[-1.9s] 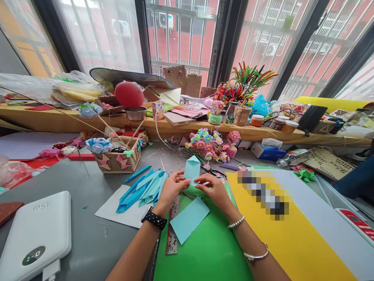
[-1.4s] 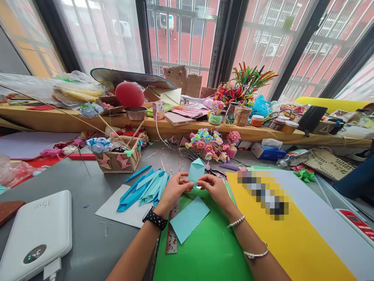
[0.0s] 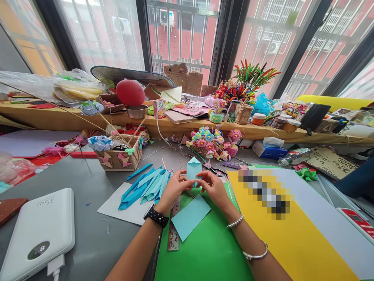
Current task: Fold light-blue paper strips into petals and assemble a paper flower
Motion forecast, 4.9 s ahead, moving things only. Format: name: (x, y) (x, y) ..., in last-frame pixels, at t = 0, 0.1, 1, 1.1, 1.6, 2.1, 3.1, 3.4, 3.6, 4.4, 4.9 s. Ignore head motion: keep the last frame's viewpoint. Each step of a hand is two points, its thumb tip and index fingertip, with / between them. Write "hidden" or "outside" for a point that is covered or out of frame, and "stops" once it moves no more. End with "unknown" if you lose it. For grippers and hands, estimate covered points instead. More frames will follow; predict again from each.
left hand: (197, 180)/(190, 173) (196, 179)/(190, 171) (196, 178)/(189, 172) (197, 179)/(190, 172) (197, 179)/(189, 173) (195, 177)/(186, 172) (195, 176)/(183, 170) (195, 176)/(186, 171) stops
right hand: (198, 180)/(198, 177) (198, 179)/(200, 172) (196, 181)/(198, 190) (195, 181)/(198, 191) (199, 177)/(200, 187) (196, 180)/(198, 188) (193, 183)/(199, 187) (192, 184)/(196, 188) (193, 182)/(196, 189) (197, 178)/(201, 187) (204, 172)/(202, 180)

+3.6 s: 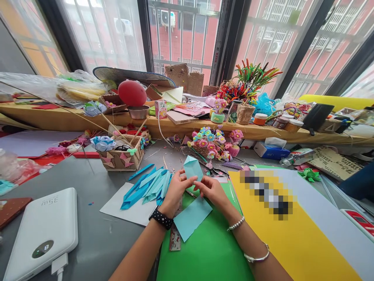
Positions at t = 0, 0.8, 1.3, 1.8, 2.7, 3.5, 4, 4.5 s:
light-blue folded paper petal: (193, 169) (195, 172) (194, 171) (194, 178) (195, 181) stops
left hand: (198, 177)/(189, 170) (200, 179)/(191, 173) (198, 178)/(190, 172) (190, 172)/(188, 171) (193, 179)/(194, 176) stops
right hand: (195, 182)/(198, 189) (199, 178)/(203, 188) (206, 172)/(204, 181) (204, 176)/(205, 183) (202, 179)/(198, 175) (203, 180)/(198, 174) (203, 180)/(199, 176) (203, 181)/(198, 178)

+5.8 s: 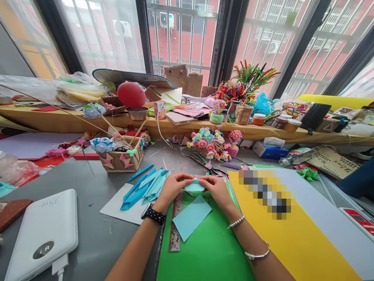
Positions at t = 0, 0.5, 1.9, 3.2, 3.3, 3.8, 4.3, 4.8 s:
light-blue folded paper petal: (195, 187) (195, 186) (195, 187) (195, 185) (195, 185) (192, 180) (201, 179) (198, 179)
left hand: (194, 181)/(195, 180) (193, 181)/(194, 180) (194, 184)/(194, 186) (189, 176)/(190, 180) (189, 176)/(190, 181) (195, 178)/(191, 171) (198, 183)/(203, 168) (198, 181)/(197, 165)
right hand: (199, 181)/(196, 181) (200, 180)/(198, 182) (199, 181)/(199, 185) (202, 178)/(203, 183) (202, 178)/(202, 183) (198, 182)/(199, 187) (196, 186)/(196, 189) (195, 186)/(197, 191)

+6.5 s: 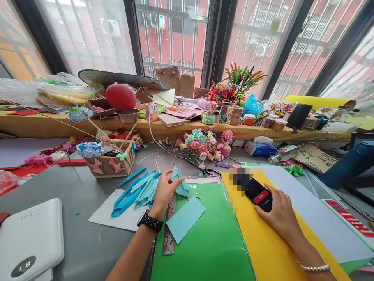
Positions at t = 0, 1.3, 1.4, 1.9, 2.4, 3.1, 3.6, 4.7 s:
black smartphone: (255, 192) (253, 198) stops
right hand: (258, 202)/(264, 185) (252, 207)/(258, 186) (251, 207)/(258, 186) (253, 205)/(262, 183) (250, 204)/(259, 182) (257, 200)/(267, 182) (262, 197)/(273, 184) (258, 196)/(253, 190)

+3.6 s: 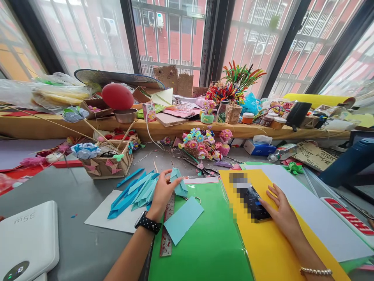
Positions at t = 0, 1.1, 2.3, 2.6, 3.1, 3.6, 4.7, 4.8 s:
light-blue folded paper petal: (179, 183) (179, 183) (179, 183) (179, 183) (181, 183) (183, 185) (186, 188) (186, 188)
left hand: (183, 177)/(174, 171) (183, 178)/(174, 171) (182, 178)/(174, 171) (182, 177)/(174, 171) (184, 177)/(176, 171) (185, 179)/(179, 172) (185, 183)/(185, 181) (186, 183)/(185, 180)
right hand: (262, 196)/(272, 183) (257, 195)/(252, 189) (264, 197)/(261, 185) (263, 196)/(263, 188) (223, 191)/(220, 191) (186, 183)/(186, 189) (190, 183)/(191, 186) (190, 182)/(190, 185)

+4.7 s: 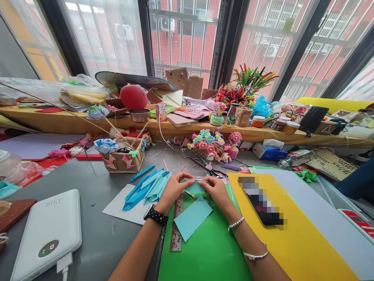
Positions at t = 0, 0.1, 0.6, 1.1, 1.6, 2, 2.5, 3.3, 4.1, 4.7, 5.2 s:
light-blue folded paper petal: (196, 187) (196, 187) (196, 185) (196, 183) (196, 183) (196, 181) (197, 188) (199, 185) (199, 186) (195, 178) (191, 178)
left hand: (195, 182)/(194, 179) (196, 182)/(194, 178) (194, 180)/(192, 175) (193, 178)/(191, 173) (194, 178)/(191, 173) (192, 177)/(188, 172) (196, 184)/(198, 184) (195, 183)/(198, 183) (197, 184)/(199, 184) (194, 177)/(190, 174) (194, 177)/(190, 178)

